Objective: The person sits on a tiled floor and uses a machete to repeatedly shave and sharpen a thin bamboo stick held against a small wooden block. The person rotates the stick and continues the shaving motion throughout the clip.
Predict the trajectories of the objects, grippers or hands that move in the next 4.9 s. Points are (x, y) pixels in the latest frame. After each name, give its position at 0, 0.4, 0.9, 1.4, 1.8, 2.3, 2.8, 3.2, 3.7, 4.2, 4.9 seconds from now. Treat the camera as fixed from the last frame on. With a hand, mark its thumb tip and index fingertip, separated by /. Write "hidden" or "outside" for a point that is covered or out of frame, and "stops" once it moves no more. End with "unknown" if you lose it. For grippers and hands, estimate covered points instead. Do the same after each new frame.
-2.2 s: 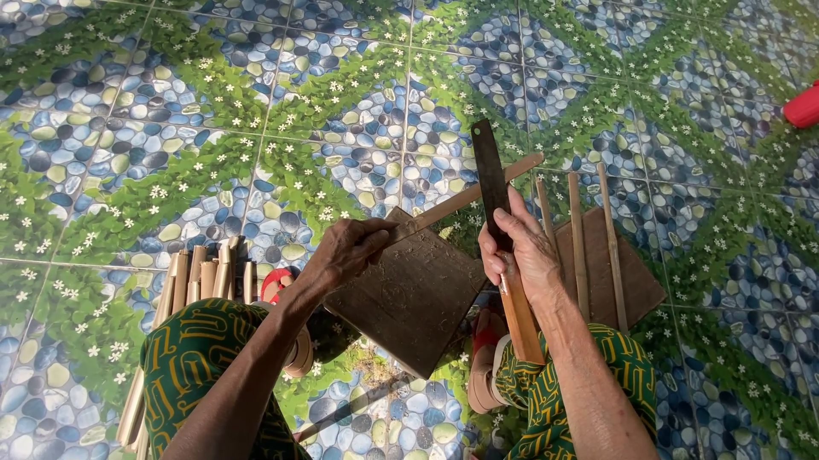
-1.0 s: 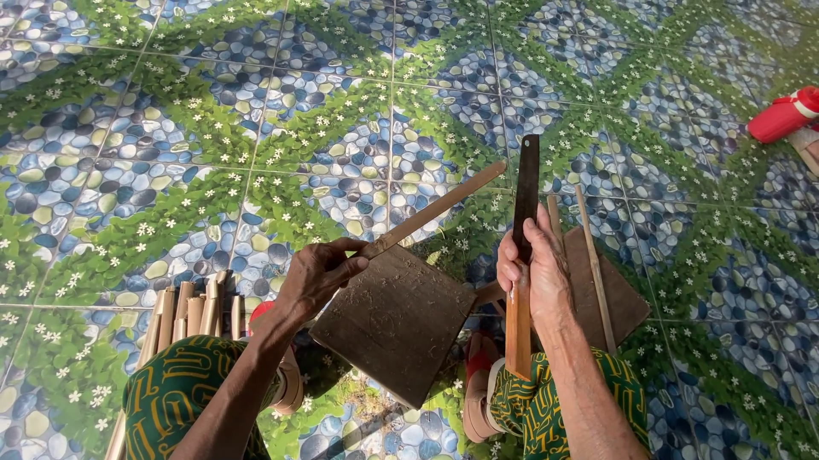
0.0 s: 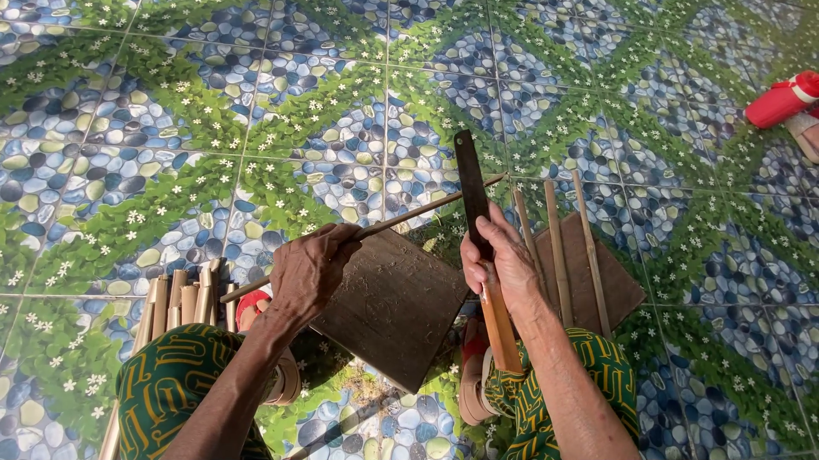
machete with wooden handle: (480, 233) (472, 239) (416, 264) (439, 249) (463, 243) (433, 254) (431, 254) (443, 249) (435, 251) (533, 219) (453, 240)
left hand: (357, 238)/(362, 232) (364, 239)/(364, 234) (373, 246)/(365, 238) (369, 251)/(366, 239) (367, 251)/(363, 240) (368, 256)/(364, 244) (371, 259)/(365, 245) (371, 259)/(367, 245) (371, 261)/(367, 247) (354, 258)/(351, 246) (372, 252)/(367, 249)
right hand: (481, 222)/(477, 195) (473, 228)/(471, 206) (415, 259)/(412, 226) (440, 244)/(434, 211) (464, 234)/(467, 204) (433, 250)/(431, 218) (433, 250)/(430, 219) (443, 243)/(441, 212) (440, 248)/(439, 221) (535, 200)/(516, 205) (453, 235)/(451, 204)

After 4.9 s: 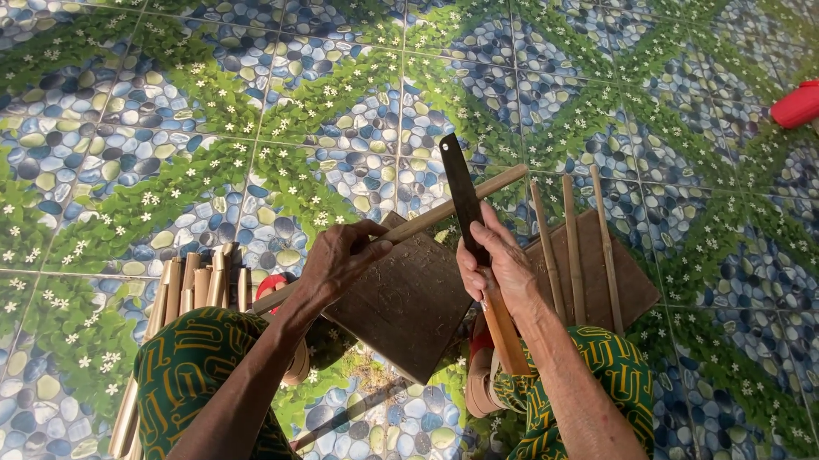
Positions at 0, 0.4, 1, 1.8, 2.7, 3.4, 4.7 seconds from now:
machete with wooden handle: (473, 233) (456, 242) (452, 242) (481, 230) (438, 251) (497, 222) (525, 210)
left hand: (390, 242)/(385, 239) (394, 244)/(388, 238) (389, 243)/(384, 238) (385, 246)/(381, 243) (383, 241)/(381, 237) (384, 246)/(388, 236) (388, 244)/(389, 258)
right hand: (474, 228)/(472, 196) (458, 240)/(455, 209) (458, 239)/(453, 208) (486, 222)/(483, 193) (442, 251)/(442, 218) (501, 219)/(501, 187) (527, 208)/(533, 159)

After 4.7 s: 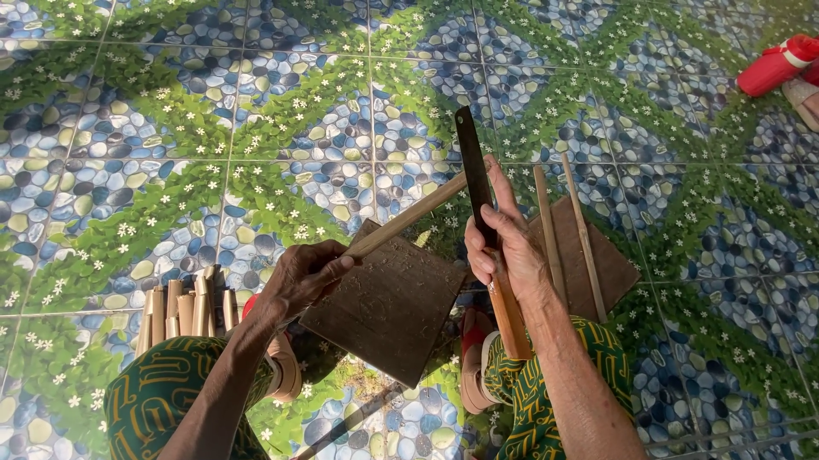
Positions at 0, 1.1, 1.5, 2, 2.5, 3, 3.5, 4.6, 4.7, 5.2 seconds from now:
machete with wooden handle: (482, 211) (477, 220) (475, 220) (422, 253) (400, 269) (416, 252) (419, 252) (401, 262) (404, 261) (470, 223)
left hand: (352, 258)/(356, 271) (351, 253)/(349, 255) (349, 249)/(346, 252) (355, 258)/(350, 246) (354, 252)/(350, 242) (357, 252)/(353, 241) (358, 250)/(353, 243) (355, 256)/(352, 243) (358, 256)/(355, 241) (344, 255)/(353, 259)
right hand: (483, 209)/(486, 160) (478, 211)/(479, 168) (476, 211)/(480, 169) (421, 249)/(418, 211) (398, 265)/(388, 227) (416, 247)/(408, 213) (415, 245)/(412, 212) (405, 261)/(396, 229) (411, 258)/(401, 227) (471, 215)/(473, 186)

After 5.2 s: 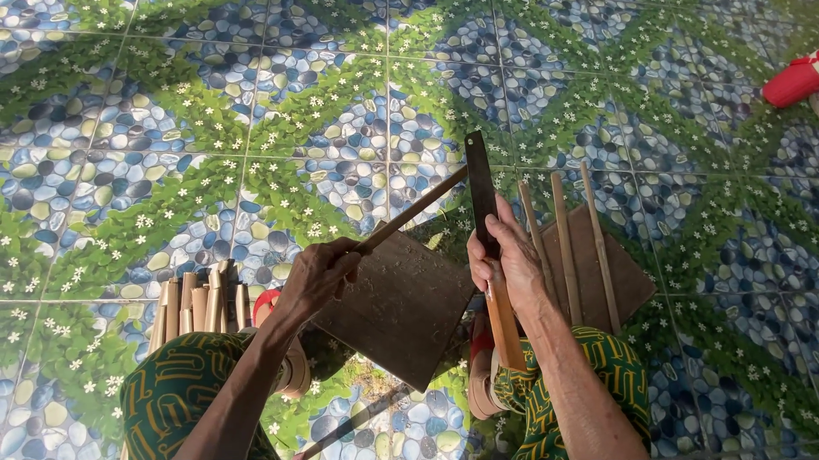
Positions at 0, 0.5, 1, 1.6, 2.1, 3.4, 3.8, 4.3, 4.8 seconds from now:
machete with wooden handle: (486, 230) (426, 259) (507, 220) (443, 247) (480, 231) (405, 305) (394, 332) (472, 273) (444, 234)
thin bamboo stick: (366, 247) (365, 248) (362, 243) (372, 244) (364, 240) (336, 229) (333, 225) (332, 220) (353, 219)
left hand: (359, 257)/(367, 261) (360, 254)/(367, 252) (351, 248)/(358, 246) (361, 252)/(374, 238) (353, 246)/(363, 233) (346, 231)/(339, 210) (343, 226)/(335, 202) (341, 223)/(335, 200) (349, 225)/(359, 212)
right hand: (488, 222)/(491, 192) (425, 256)/(421, 224) (509, 202)/(482, 207) (446, 244)/(435, 207) (486, 232)/(482, 194) (395, 302)/(395, 297) (382, 332)/(384, 321) (474, 262)/(483, 255) (441, 231)/(440, 210)

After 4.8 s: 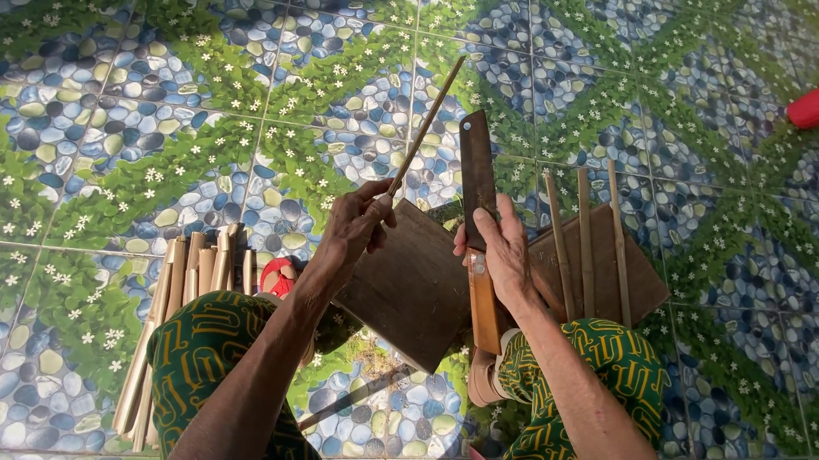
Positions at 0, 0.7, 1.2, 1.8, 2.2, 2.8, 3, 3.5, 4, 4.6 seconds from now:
machete with wooden handle: (480, 217) (444, 255) (472, 231) (529, 208) (532, 209) (532, 209) (470, 234) (455, 247) (523, 211) (497, 221)
thin bamboo stick: (390, 192) (418, 213) (409, 221) (409, 222) (399, 222) (395, 211) (397, 215) (402, 214) (403, 221) (411, 218)
left hand: (388, 197)/(395, 186) (415, 224)/(414, 236) (408, 224)/(410, 228) (404, 230)/(406, 236) (394, 227)/(399, 229) (393, 216)/(397, 212) (397, 217)/(404, 208) (400, 214)/(405, 211) (404, 223)/(406, 214) (402, 232)/(411, 210)
right hand: (479, 214)/(477, 193) (446, 251)/(438, 208) (473, 229)/(468, 192) (532, 201)/(533, 167) (534, 200)/(541, 156) (534, 203)/(537, 164) (470, 232)/(463, 190) (458, 245)/(443, 205) (524, 199)/(528, 164) (498, 210)/(496, 179)

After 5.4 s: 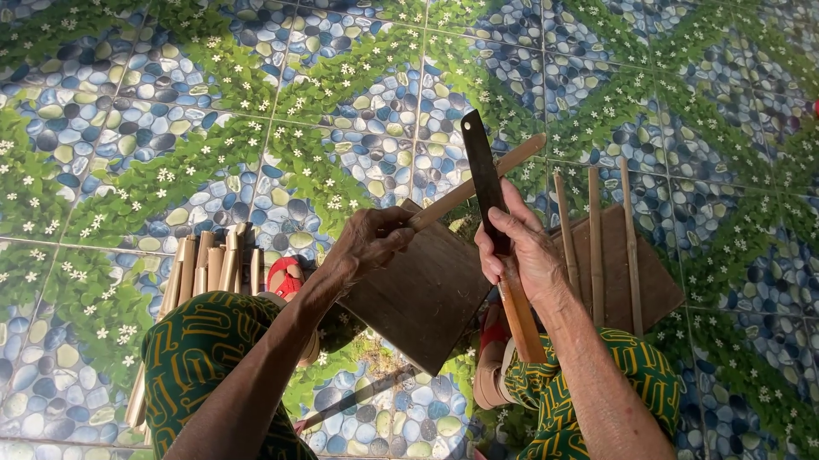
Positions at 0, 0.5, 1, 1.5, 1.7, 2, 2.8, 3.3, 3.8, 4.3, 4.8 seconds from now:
machete with wooden handle: (494, 215) (464, 238) (446, 257) (451, 225) (474, 213) (483, 216) (493, 212) (487, 213) (468, 224) (504, 202) (436, 241)
thin bamboo stick: (415, 224) (427, 217) (411, 219) (390, 201) (403, 217) (424, 229) (413, 223) (412, 217) (414, 223) (430, 235) (409, 215)
left hand: (413, 231)/(419, 224) (406, 224)/(413, 222) (411, 224)/(407, 235) (393, 210)/(397, 203) (398, 228)/(408, 213) (410, 235)/(426, 243) (399, 236)/(405, 221) (394, 234)/(403, 222) (398, 235)/(404, 227) (418, 254)/(430, 243) (406, 225)/(415, 219)
right hand: (494, 215)/(499, 176) (466, 237)/(468, 201) (430, 277)/(437, 223) (455, 236)/(443, 209) (479, 222)/(469, 210) (484, 213)/(475, 233) (493, 202)/(486, 227) (487, 205)/(481, 228) (470, 220)/(462, 222) (502, 202)/(493, 200) (448, 253)/(438, 224)

